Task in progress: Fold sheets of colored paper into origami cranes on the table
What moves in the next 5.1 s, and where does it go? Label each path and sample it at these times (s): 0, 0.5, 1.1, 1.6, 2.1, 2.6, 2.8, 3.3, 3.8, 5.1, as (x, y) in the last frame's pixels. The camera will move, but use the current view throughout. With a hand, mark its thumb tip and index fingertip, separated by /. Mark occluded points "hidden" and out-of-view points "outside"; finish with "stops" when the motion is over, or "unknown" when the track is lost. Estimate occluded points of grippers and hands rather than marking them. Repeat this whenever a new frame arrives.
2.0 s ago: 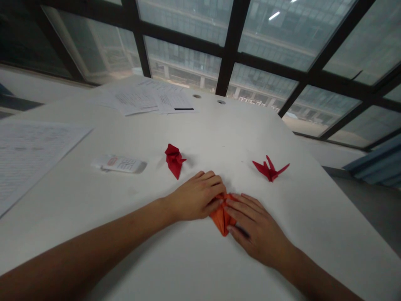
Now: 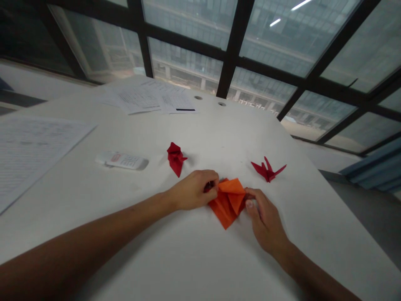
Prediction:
orange folded origami paper: (228, 201) (232, 208) (228, 201) (224, 206) (221, 211) (219, 213) (220, 211) (220, 211) (225, 212) (222, 203)
left hand: (214, 190)/(214, 193) (219, 205)/(229, 188) (223, 186)/(222, 168) (227, 177)/(220, 185) (233, 183)/(221, 177) (221, 176)/(218, 174) (224, 188)/(220, 180) (215, 181)/(214, 179) (214, 179)/(219, 177) (220, 178)/(220, 170)
right hand: (247, 202)/(243, 193) (244, 208)/(245, 190) (243, 207)/(241, 198) (238, 218)/(227, 203) (231, 226)/(224, 214) (234, 225)/(226, 213) (237, 225)/(225, 212) (235, 223)/(225, 210) (257, 212)/(247, 210) (230, 227)/(222, 216)

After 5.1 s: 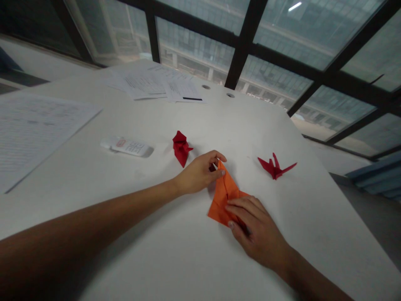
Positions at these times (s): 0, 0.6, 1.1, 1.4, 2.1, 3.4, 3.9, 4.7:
orange folded origami paper: (226, 197) (223, 197) (222, 199) (223, 193) (238, 176) (237, 199) stops
left hand: (225, 172)/(226, 164) (229, 181)/(230, 176) (227, 186)/(229, 182) (225, 176)/(222, 174) (229, 164)/(222, 161) (227, 213)/(233, 200) (228, 206)/(237, 200) (226, 205)/(236, 197)
right hand: (233, 222)/(225, 210) (229, 224)/(221, 206) (230, 225)/(222, 207) (231, 225)/(222, 214) (257, 191)/(257, 181) (254, 192)/(254, 180) (244, 199)/(250, 202) (252, 193)/(246, 187)

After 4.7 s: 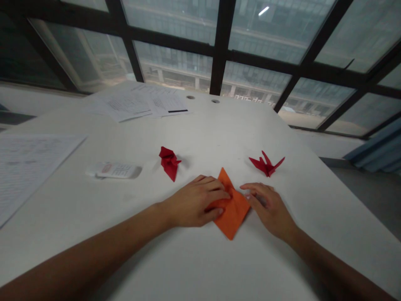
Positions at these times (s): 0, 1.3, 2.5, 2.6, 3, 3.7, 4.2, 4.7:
orange folded origami paper: (230, 206) (223, 206) (227, 197) (227, 198) (227, 201) (227, 198) (227, 199) (227, 205)
left hand: (222, 213)/(231, 202) (206, 213)/(233, 191) (223, 202)/(228, 197) (223, 202)/(230, 194) (222, 203)/(228, 203) (218, 201)/(234, 185) (220, 203)/(228, 202) (222, 212)/(224, 208)
right hand: (246, 195)/(240, 190) (231, 225)/(231, 218) (231, 224)/(228, 217) (232, 222)/(228, 218) (234, 220)/(230, 214) (228, 228)/(224, 221) (232, 227)/(228, 222) (230, 221)/(228, 220)

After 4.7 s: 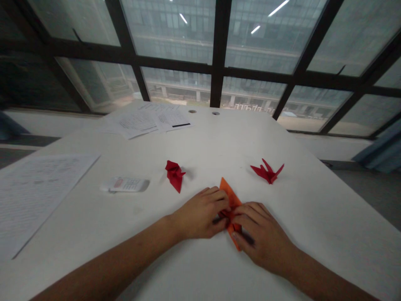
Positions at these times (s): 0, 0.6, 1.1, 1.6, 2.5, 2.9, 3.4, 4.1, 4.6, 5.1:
orange folded origami paper: (231, 214) (231, 214) (231, 213) (234, 212) (236, 222) (233, 216) (230, 218) (228, 217) (228, 216) (227, 214)
left hand: (227, 221)/(229, 218) (227, 217)/(225, 216) (226, 216)/(227, 208) (222, 204)/(229, 207) (230, 209)/(227, 208) (216, 201)/(221, 186) (221, 198)/(220, 198) (217, 193)/(218, 189) (225, 198)/(224, 198) (222, 197)/(223, 190)
right hand: (236, 231)/(233, 230) (237, 232)/(233, 230) (238, 230)/(230, 210) (253, 225)/(238, 202) (247, 211)/(245, 209) (246, 217)/(244, 206) (244, 218)/(241, 208) (254, 217)/(241, 220) (239, 240)/(228, 232) (237, 241)/(235, 245)

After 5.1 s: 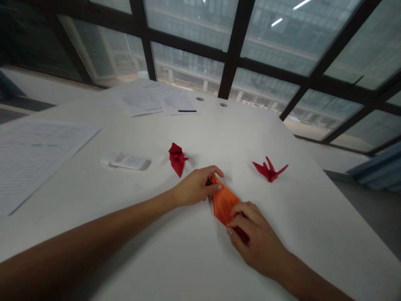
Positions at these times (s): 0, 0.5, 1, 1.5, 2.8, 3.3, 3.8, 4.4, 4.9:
orange folded origami paper: (225, 203) (224, 202) (228, 213) (228, 215) (241, 195) (235, 191) (235, 186) (235, 192) (236, 195)
left hand: (222, 187)/(223, 180) (221, 176)/(221, 176) (222, 203)/(227, 169) (222, 195)/(225, 183) (230, 180)/(220, 172) (238, 192)/(235, 194) (234, 190)/(232, 187) (230, 190)/(223, 161) unknown
right hand: (231, 230)/(229, 232) (231, 228)/(227, 230) (239, 212)/(234, 198) (237, 212)/(232, 203) (243, 205)/(243, 203) (250, 210)/(238, 195) (245, 218)/(247, 197) (246, 202)/(245, 199) (245, 200)/(243, 198)

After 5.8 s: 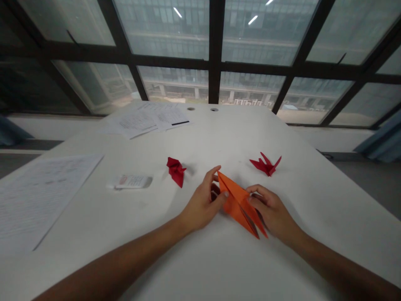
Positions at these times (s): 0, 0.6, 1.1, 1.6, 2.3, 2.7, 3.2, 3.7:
orange folded origami paper: (238, 203) (237, 219) (233, 225) (232, 221) (232, 221) (233, 221) (232, 221) (232, 217)
left hand: (226, 192)/(222, 168) (234, 208)/(233, 197) (225, 209)/(230, 212) (222, 216)/(224, 218) (229, 219)/(229, 217) (230, 225)/(229, 217) (222, 220)/(228, 216) (233, 225)/(238, 201)
right hand: (246, 197)/(245, 197) (243, 209)/(239, 211) (240, 217)/(232, 218) (229, 241)/(232, 225) (237, 224)/(238, 226) (238, 223)/(236, 223) (243, 227)/(238, 230) (238, 229)/(237, 229)

